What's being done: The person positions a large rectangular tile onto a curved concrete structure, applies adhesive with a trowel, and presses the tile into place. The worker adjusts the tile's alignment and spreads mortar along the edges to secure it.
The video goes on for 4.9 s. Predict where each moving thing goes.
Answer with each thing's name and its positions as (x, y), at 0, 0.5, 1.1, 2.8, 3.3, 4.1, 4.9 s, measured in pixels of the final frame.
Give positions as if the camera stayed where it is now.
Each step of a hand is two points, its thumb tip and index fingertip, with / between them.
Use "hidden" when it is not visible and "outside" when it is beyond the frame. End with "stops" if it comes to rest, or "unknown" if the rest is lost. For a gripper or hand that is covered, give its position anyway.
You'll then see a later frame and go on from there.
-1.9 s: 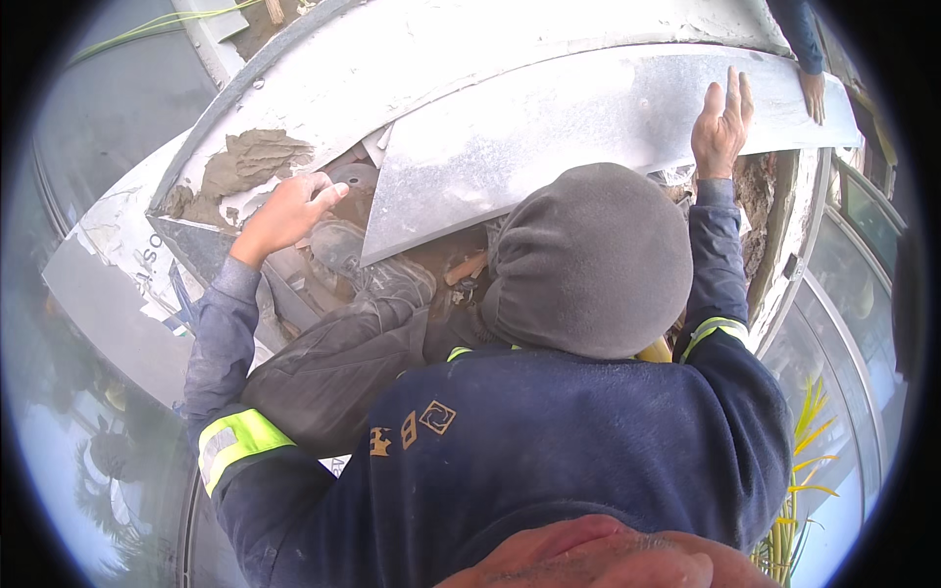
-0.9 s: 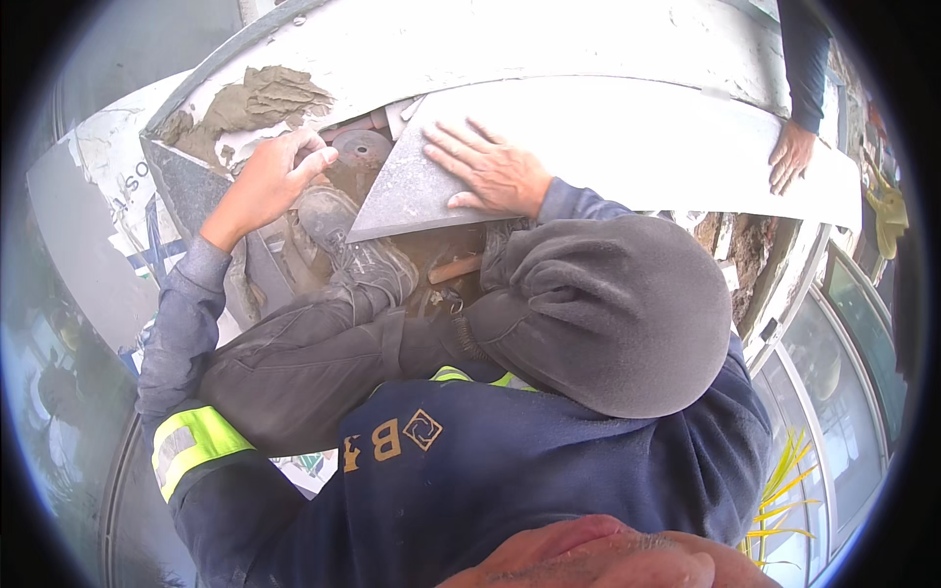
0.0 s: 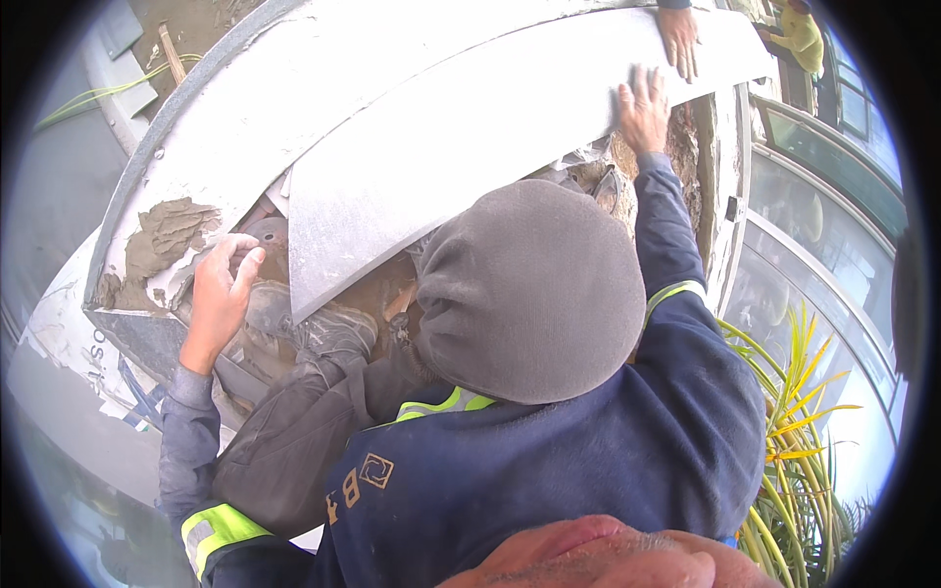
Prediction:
long grey stone tile: (518, 110) (518, 110) (487, 95) hidden (495, 112) stops
left hand: (258, 251)/(255, 247) (386, 270)/(376, 224) (267, 242)/(261, 212) (554, 402)/(556, 404) (129, 426)/(133, 417) (219, 91)/(238, 82) (204, 46)/(221, 38)
right hand: (616, 89)/(644, 65) (437, 203)/(407, 166) (381, 311)/(353, 298) unknown

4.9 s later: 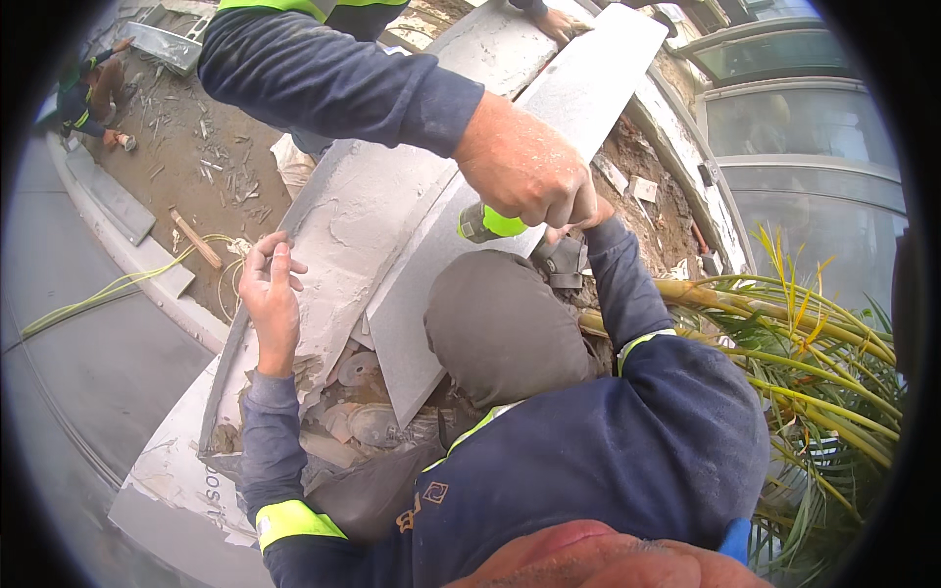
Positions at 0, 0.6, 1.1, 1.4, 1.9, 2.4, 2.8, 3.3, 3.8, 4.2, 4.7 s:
bright green plastic bottle: (497, 220) (548, 132) (446, 136) (404, 163) (426, 67) (587, 64) (541, 65) (542, 93) (604, 76) (627, 59) (613, 62)
left hand: (280, 246)/(285, 236) (309, 259)/(312, 255) (408, 138)/(383, 138) (428, 139)/(409, 130) (314, 234)/(294, 224) (271, 357)/(257, 339) (282, 354)/(266, 336) (284, 356)/(267, 337) (288, 347)/(274, 326) stops
right hand: (535, 222)/(505, 162) (549, 122)/(533, 133) (447, 165)/(436, 146) (402, 231)/(387, 174) (403, 100)/(415, 80) (577, 70)/(589, 75) (558, 83)/(561, 62) (566, 104)/(561, 76) (612, 94)/(622, 83) (631, 76)/(648, 75) (618, 78)/(634, 74)

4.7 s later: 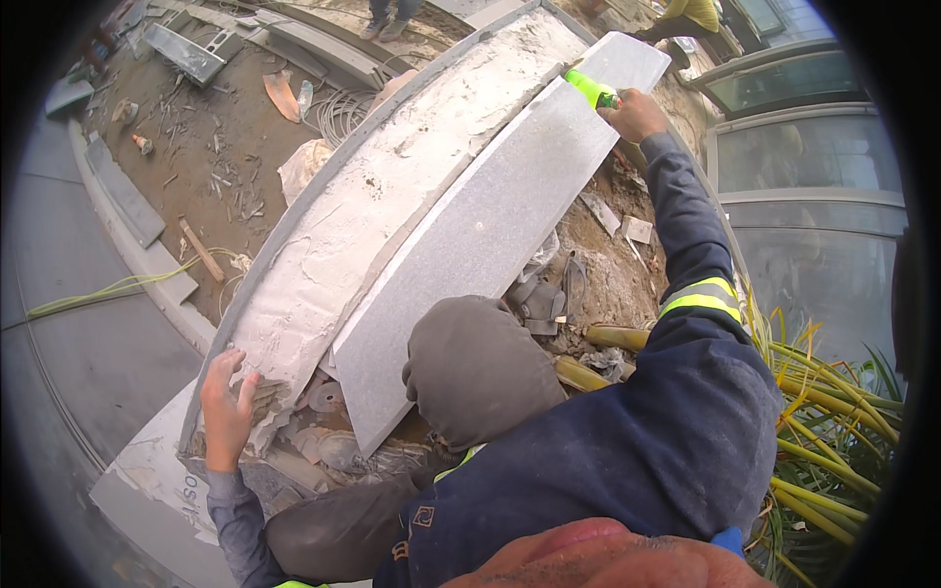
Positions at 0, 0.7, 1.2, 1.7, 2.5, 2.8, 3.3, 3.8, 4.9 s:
bright green plastic bottle: (597, 93) (627, 97) (618, 90) (634, 95) (600, 105) (611, 103) (565, 113) (550, 127) (528, 134)
left hand: (251, 377)/(240, 357) (255, 375)/(245, 353) (258, 372)/(248, 351) (262, 371)/(250, 350) (266, 372)/(253, 349) (267, 371)/(254, 349) (263, 374)/(252, 354) (264, 371)/(255, 349) (308, 391)/(300, 375)
right hand: (600, 110)/(619, 105) (629, 113)/(649, 107) (620, 109)/(641, 104) (637, 106)/(656, 98) (609, 121)/(634, 110) (612, 118)/(635, 109) (575, 131)/(587, 118) (557, 147)/(564, 121) (535, 148)/(542, 130)

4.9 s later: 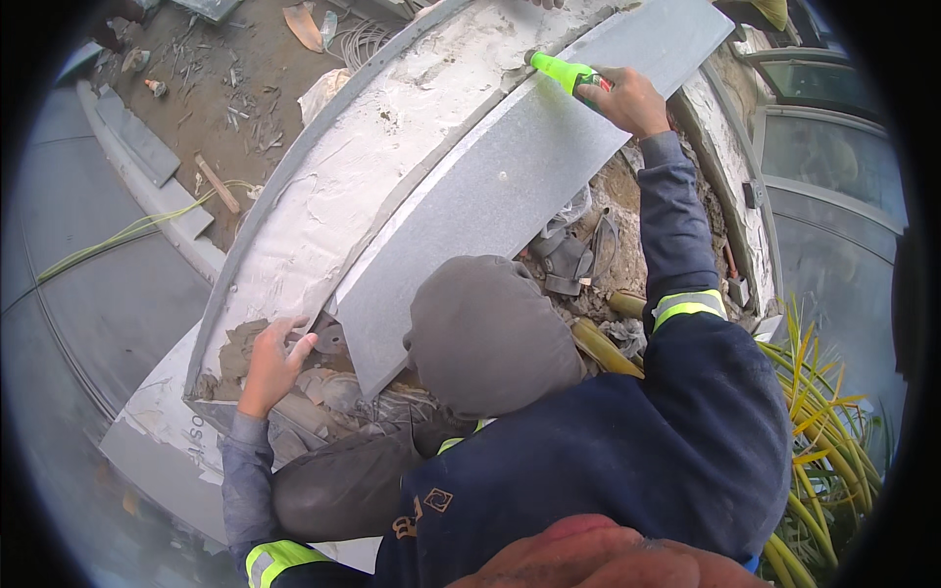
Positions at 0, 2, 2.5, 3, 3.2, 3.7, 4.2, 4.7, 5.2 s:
long grey stone tile: (507, 173) (515, 226) (513, 226) (494, 231) (487, 226) (503, 190) (501, 194) (506, 185) (476, 209)
bright green plastic bottle: (572, 76) (615, 106) (605, 94) (496, 133) (472, 144) (526, 122) (581, 101) (587, 101) (511, 162)
left hand: (310, 339)/(303, 321) (394, 378)/(384, 370) (392, 367)/(384, 362) (386, 342)/(380, 339) (384, 335)/(378, 334) (383, 329)/(379, 328) (383, 331)/(380, 329) (384, 330)/(380, 327) (372, 329)/(349, 308)
right hand: (578, 92)/(587, 75) (656, 133)/(582, 97) (648, 128)/(567, 83) (538, 156)/(482, 143) (506, 167)/(463, 153) (537, 124)/(538, 123) (585, 113)/(602, 102) (591, 99)/(606, 98) (528, 170)/(533, 146)

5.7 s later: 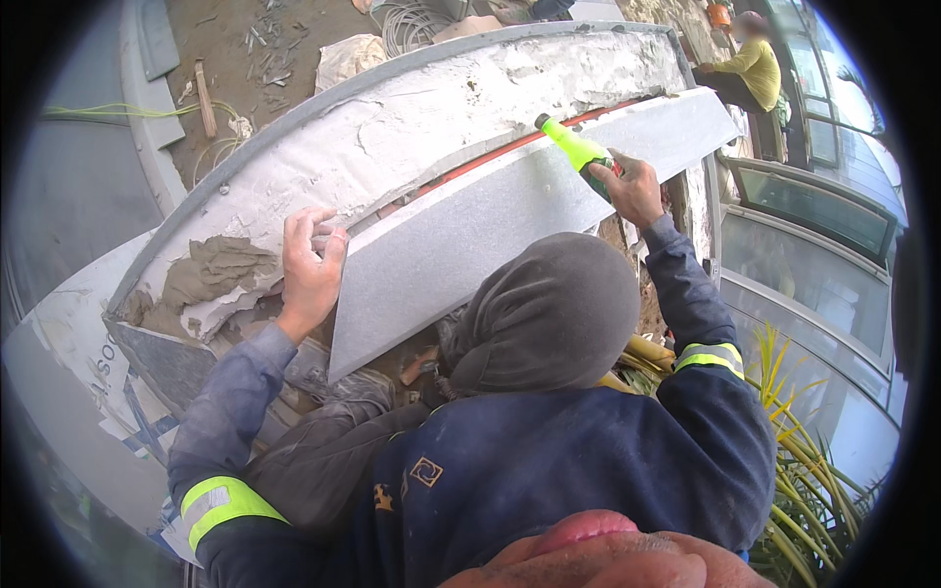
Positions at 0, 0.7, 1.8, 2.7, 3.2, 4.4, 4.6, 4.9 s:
bright green plastic bottle: (585, 157) (552, 139) (489, 196) (608, 175) (486, 197) (364, 186) (406, 153) (296, 204)
left hand: (340, 233)/(334, 212) (322, 216)/(319, 201) (311, 210)/(309, 199) (299, 218)/(297, 209) (322, 222)/(319, 205) (417, 296)/(430, 288) (407, 296)/(418, 284) (429, 301)/(439, 291)
right hand: (594, 168)/(605, 155) (563, 149)/(577, 132) (511, 210)/(520, 178) (621, 185)/(635, 168) (507, 215)/(513, 178) (388, 196)/(387, 156) (430, 166)/(432, 129) (319, 208)/(312, 171)

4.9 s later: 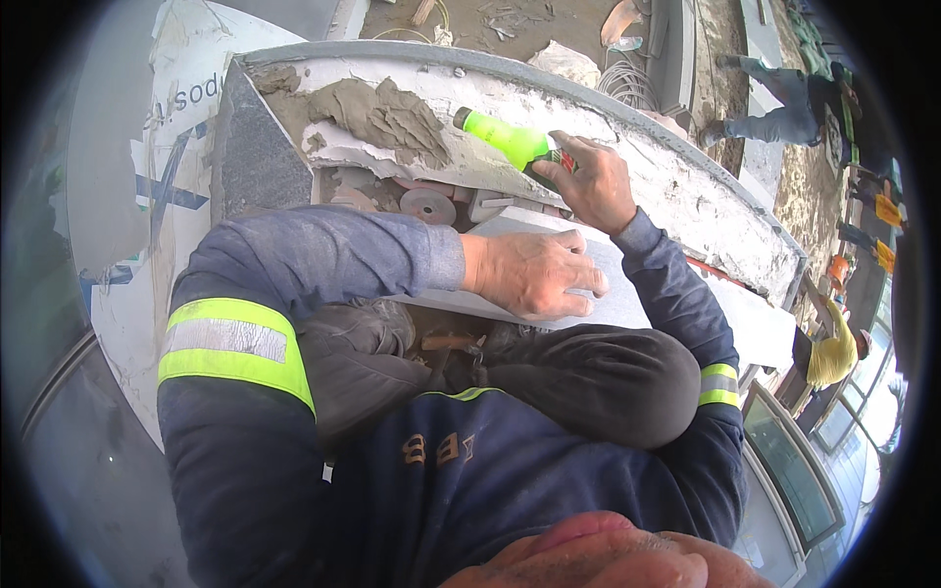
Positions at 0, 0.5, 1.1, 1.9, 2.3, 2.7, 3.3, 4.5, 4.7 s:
bright green plastic bottle: (519, 146) (427, 116) (376, 93) (497, 135) (551, 184) (601, 219) (600, 236) (470, 220) (445, 209)
left hand: (562, 308)/(578, 308) (566, 317)/(580, 314) (572, 316)/(584, 312) (549, 238)/(590, 213) (561, 241)/(620, 213) (629, 258)/(665, 257) (633, 275)/(662, 264) (522, 256)/(553, 229) (496, 248)/(529, 217)
right hand: (537, 167)/(551, 137) (445, 132)/(458, 98) (397, 103)/(411, 79) (531, 169)/(532, 136) (572, 208)/(575, 201) (626, 256)/(626, 245) (625, 262)/(626, 249) (510, 243)/(509, 223) (488, 234)/(489, 216)

